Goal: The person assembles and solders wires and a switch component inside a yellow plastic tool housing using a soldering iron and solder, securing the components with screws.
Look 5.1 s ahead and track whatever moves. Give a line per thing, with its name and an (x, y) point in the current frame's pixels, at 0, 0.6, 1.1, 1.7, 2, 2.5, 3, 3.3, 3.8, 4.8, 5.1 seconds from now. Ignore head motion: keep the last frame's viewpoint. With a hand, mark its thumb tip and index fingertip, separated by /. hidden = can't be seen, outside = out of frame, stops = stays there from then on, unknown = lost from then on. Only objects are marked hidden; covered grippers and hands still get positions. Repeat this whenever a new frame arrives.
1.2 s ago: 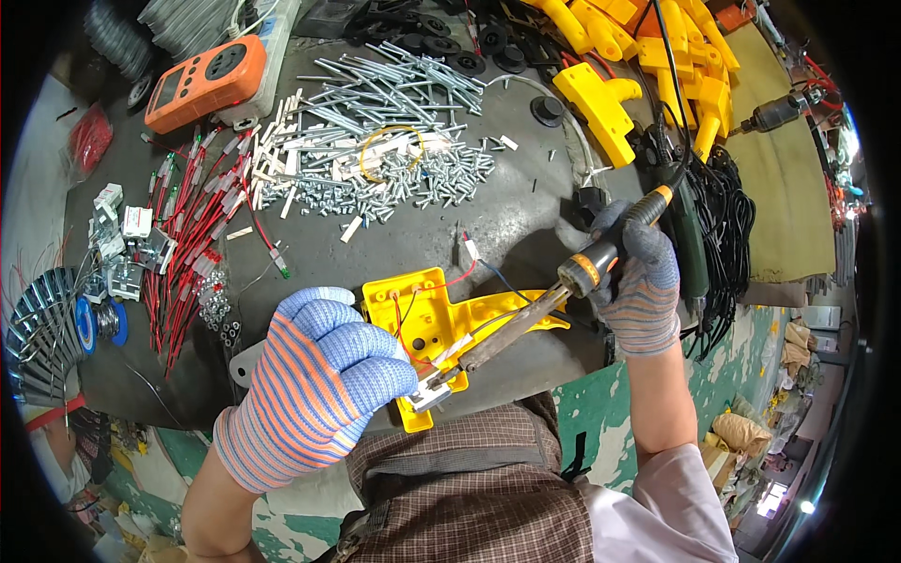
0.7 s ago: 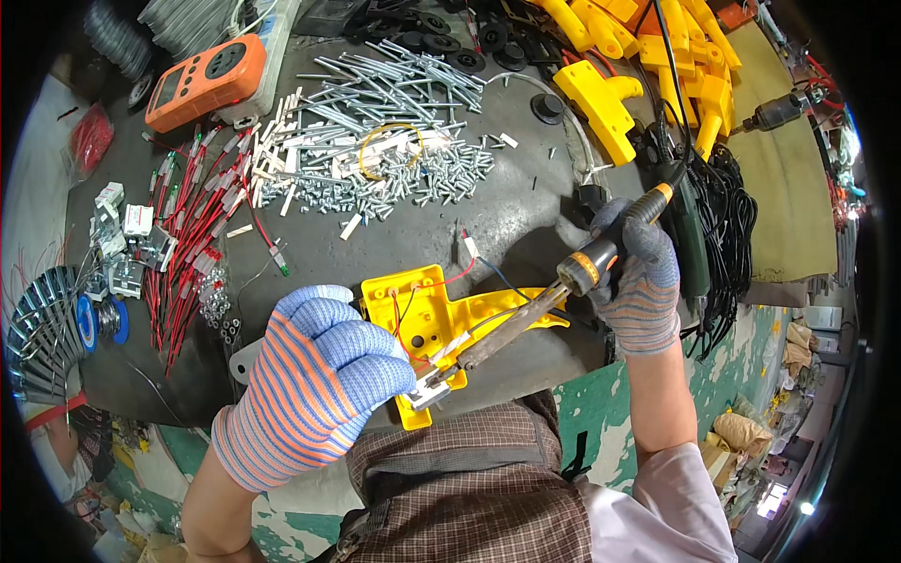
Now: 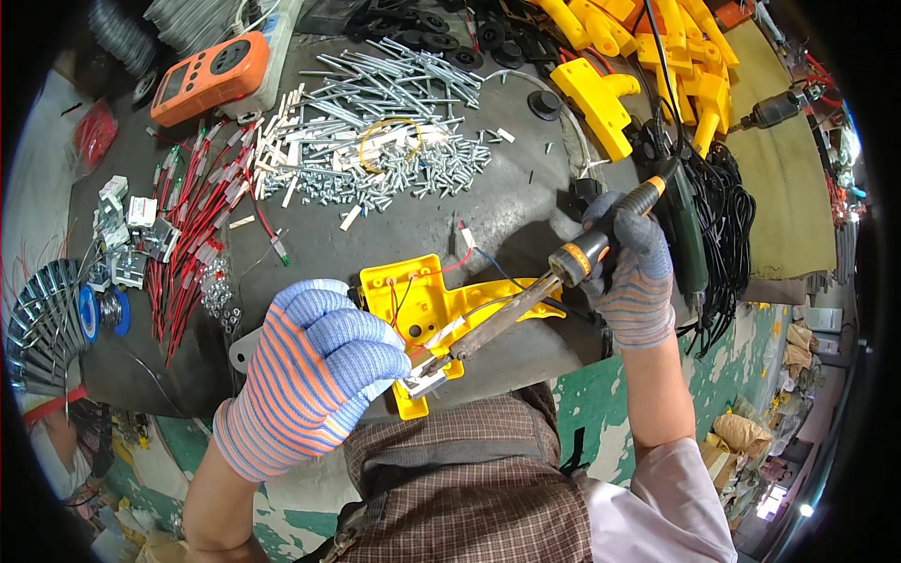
thin solder wire: (152, 374) (152, 374) (148, 380) (388, 372) (390, 372) (396, 372) (147, 370) stops
red and blue indicator wire with white sleeve: (467, 238) (467, 238) (467, 238) (467, 238) (467, 238) (467, 238) (467, 238) (469, 243) (463, 229) (478, 293) (453, 321)
left hand: (377, 380)/(390, 367) (227, 282)/(211, 251) (259, 367)/(258, 354) (362, 383)/(369, 374) (363, 382)/(370, 374) (360, 382)/(371, 369) (413, 210)/(383, 220) (469, 227)/(429, 245) (468, 213)/(449, 214) (435, 307)/(426, 284) (432, 321)/(438, 301)

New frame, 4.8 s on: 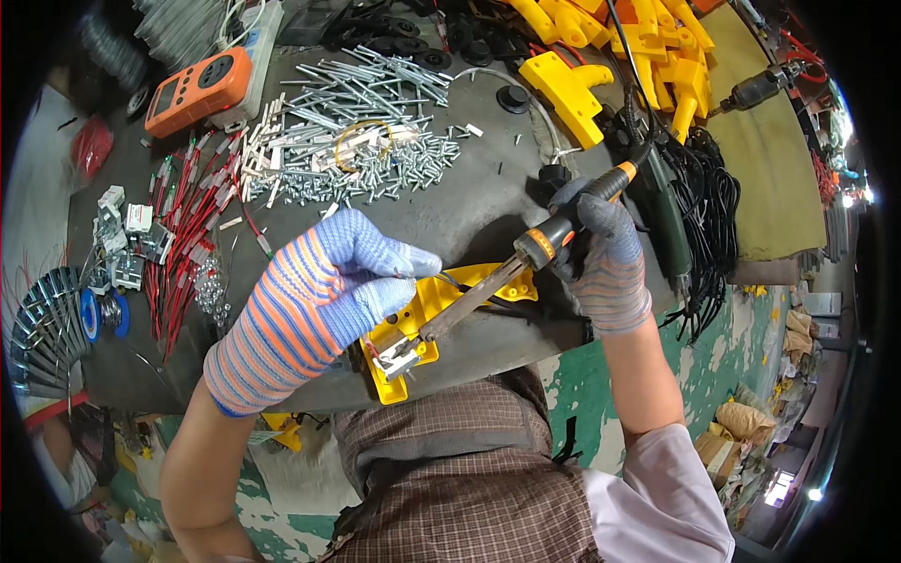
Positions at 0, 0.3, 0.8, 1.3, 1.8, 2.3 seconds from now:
red and blue indicator wire with white sleeve: (438, 274) (418, 303) hidden hidden hidden hidden
left hand: (401, 291)/(392, 270) (401, 305)/(405, 286) (391, 332)/(406, 312) (387, 333)/(403, 316) (389, 340)/(401, 317) (396, 335)/(405, 314)
right hand: (588, 203)/(563, 198) (588, 200)/(562, 197) (590, 195)/(561, 195) (601, 194)/(574, 189) (588, 194)/(560, 190) (598, 186)/(574, 185)

